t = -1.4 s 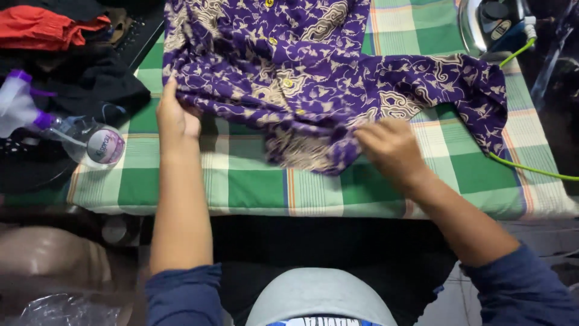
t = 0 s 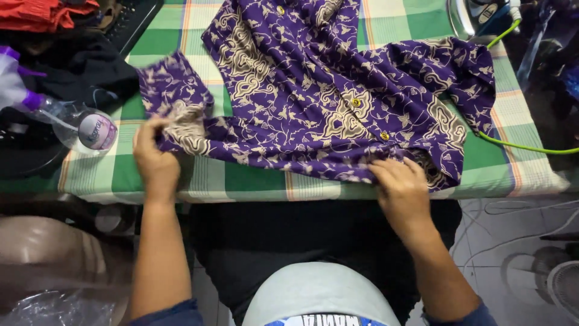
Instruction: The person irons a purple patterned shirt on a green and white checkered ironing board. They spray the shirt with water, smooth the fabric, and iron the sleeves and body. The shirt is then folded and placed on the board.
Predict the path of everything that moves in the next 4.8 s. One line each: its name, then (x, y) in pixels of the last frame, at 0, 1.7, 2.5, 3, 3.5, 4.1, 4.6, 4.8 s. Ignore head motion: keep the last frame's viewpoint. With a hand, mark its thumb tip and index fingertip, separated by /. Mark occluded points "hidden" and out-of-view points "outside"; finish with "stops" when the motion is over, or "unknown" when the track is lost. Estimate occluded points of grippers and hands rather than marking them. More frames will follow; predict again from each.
purple patterned shirt: (326, 95) (357, 192) (324, 80) (306, 20) (321, 46) (322, 50) (322, 45) (321, 50)
left hand: (176, 139)/(169, 126) (171, 293)/(185, 278) unknown
right hand: (380, 184)/(372, 167) (470, 294)/(444, 278) unknown

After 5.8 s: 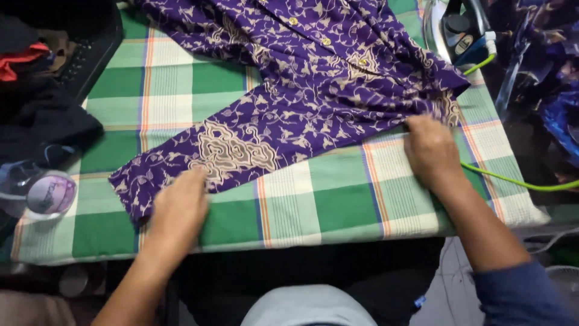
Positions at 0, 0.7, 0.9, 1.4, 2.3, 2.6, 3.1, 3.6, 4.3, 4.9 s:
purple patterned shirt: (317, 72) (315, 87) (308, 89) (313, 83) (342, 68) (341, 72) (328, 76) (328, 88) (326, 100) (329, 106)
left hand: (203, 195)/(205, 170) (115, 187)/(122, 157) (106, 199)/(112, 168) (182, 136)/(155, 131) (254, 10)/(248, 6) (260, 41)/(248, 40) (174, 154)/(162, 152) (144, 156)/(100, 143) (101, 195)/(96, 200) (210, 140)/(200, 134)
right hand: (407, 132)/(410, 120) (445, 130)/(432, 112) (456, 141)/(434, 121) (404, 74)/(408, 56) (443, 22)/(456, 9) (417, 15)/outside (271, 109)/(255, 101) (290, 150)/(282, 124) (405, 174)/(400, 163) (373, 154)/(366, 143)

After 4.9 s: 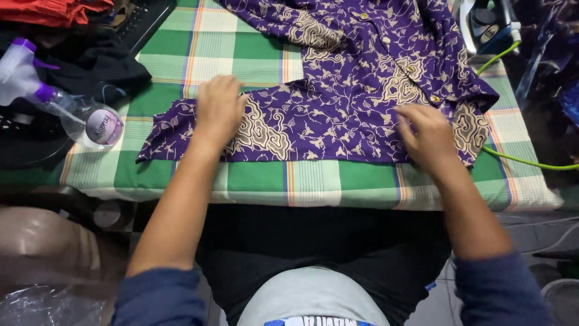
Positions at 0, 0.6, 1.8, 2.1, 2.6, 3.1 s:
purple patterned shirt: (362, 72) (357, 63) (370, 68) (373, 66) (374, 73) (368, 73)
left hand: (247, 98)/(239, 91) (194, 109)/(177, 108) (318, 44)/(319, 32) (317, 33)/(325, 23) (324, 98)/(314, 62) (168, 146)/(181, 121)
right hand: (399, 120)/(393, 110) (311, 81)/(311, 76) (468, 65)/(464, 67) (497, 62)/(495, 62) (410, 144)/(418, 132) (438, 140)/(435, 129)

